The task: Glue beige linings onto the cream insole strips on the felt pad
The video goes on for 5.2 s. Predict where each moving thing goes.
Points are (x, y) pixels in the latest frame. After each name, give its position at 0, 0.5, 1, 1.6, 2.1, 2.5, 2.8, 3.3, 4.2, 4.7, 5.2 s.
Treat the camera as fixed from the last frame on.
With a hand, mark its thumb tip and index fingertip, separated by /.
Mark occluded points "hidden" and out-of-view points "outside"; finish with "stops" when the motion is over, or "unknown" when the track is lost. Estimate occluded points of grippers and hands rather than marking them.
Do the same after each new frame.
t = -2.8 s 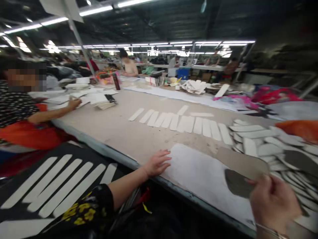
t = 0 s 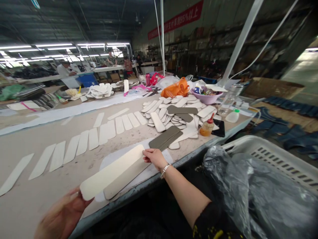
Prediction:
cream lining strip: (114, 171) (128, 174) (128, 175) (127, 175) (127, 175) (128, 175) (127, 175) (128, 173) (127, 174) stops
left hand: (80, 188)/(95, 185) (108, 186)/(106, 193) (109, 187)/(105, 197) (105, 205)/(110, 198) (105, 206)/(109, 199) (105, 202)/(108, 198) (104, 192)/(101, 191) (105, 192)/(103, 189) (105, 194)/(108, 189) (106, 194)/(107, 189) (97, 189)/(98, 183)
right hand: (143, 152)/(142, 154) (151, 158)/(151, 153) (152, 159)/(150, 154) (151, 159)/(150, 152) (151, 160)/(149, 150) (151, 160)/(149, 150) (151, 160)/(149, 151) (151, 160)/(149, 152) (151, 159)/(151, 151) (119, 197)/(119, 176) (138, 172)/(141, 157)

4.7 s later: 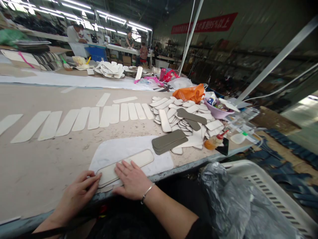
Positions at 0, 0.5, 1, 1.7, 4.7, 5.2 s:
olive-backed beige insole strip: (127, 169) (127, 169) (127, 169) (124, 167) (167, 111) (167, 111)
olive-backed beige insole strip: (169, 141) (169, 141) (169, 141) (169, 141) hidden (135, 166)
left hand: (99, 183)/(100, 177) (92, 175)/(93, 168) (110, 199)/(111, 176) (96, 192)/(97, 174) unknown
right hand: (114, 190)/(117, 167) (138, 168)/(143, 153) (138, 168)/(143, 153) (147, 153)/(148, 158) unknown

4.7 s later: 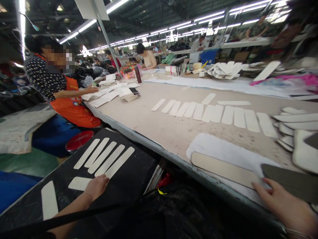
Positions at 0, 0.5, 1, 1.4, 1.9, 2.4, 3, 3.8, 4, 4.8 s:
cream lining strip: (119, 163) (122, 160) (172, 166) (310, 182) (262, 178) (244, 169) (237, 163) stops
left hand: (109, 180)/(108, 184) (111, 169)/(111, 170) unknown

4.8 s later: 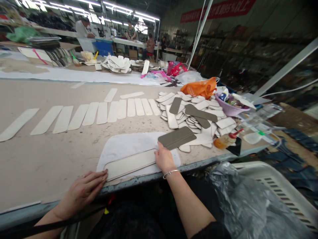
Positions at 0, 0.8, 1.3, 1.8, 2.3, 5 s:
left hand: (102, 185)/(108, 177) (102, 187)/(108, 178) (98, 177)/(102, 171) (128, 180)/(128, 162) (113, 184)/(117, 166) (100, 169)/(102, 166)
right hand: (157, 152)/(158, 143) (116, 188)/(120, 164) (146, 166)/(153, 149) (146, 166)/(153, 150) (123, 184)/(130, 158) (161, 146)/(167, 135)

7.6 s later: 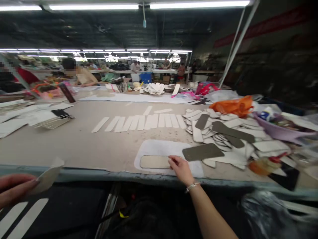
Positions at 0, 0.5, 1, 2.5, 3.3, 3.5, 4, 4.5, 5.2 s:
olive-backed beige insole strip: (157, 162) (164, 162) stops
cream lining strip: hidden (159, 143) (164, 157) (163, 160) stops
right hand: (170, 160)/(168, 158) (178, 153)/(171, 155) (183, 159)/(183, 157) (183, 163)/(183, 160) stops

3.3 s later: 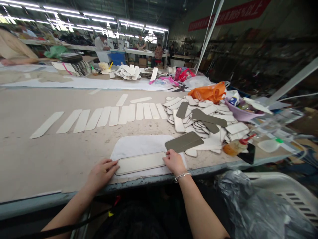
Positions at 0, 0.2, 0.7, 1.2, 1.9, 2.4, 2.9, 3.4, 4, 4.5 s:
left hand: (116, 167)/(116, 164) (118, 165)/(118, 165) (116, 170)/(117, 165) (118, 175)/(120, 172) (118, 177)/(120, 174) (118, 176)/(121, 174) (118, 179)/(120, 174) (112, 174)/(115, 169) (134, 171)/(136, 155) (132, 169)/(136, 156)
right hand: (165, 159)/(165, 156) (165, 159)/(165, 156) (165, 158)/(165, 156) (165, 158)/(165, 156) (165, 158)/(165, 156) (165, 156)/(166, 157) (127, 181)/(133, 159) (154, 168)/(160, 153) (153, 169)/(160, 153) (155, 167)/(161, 153)

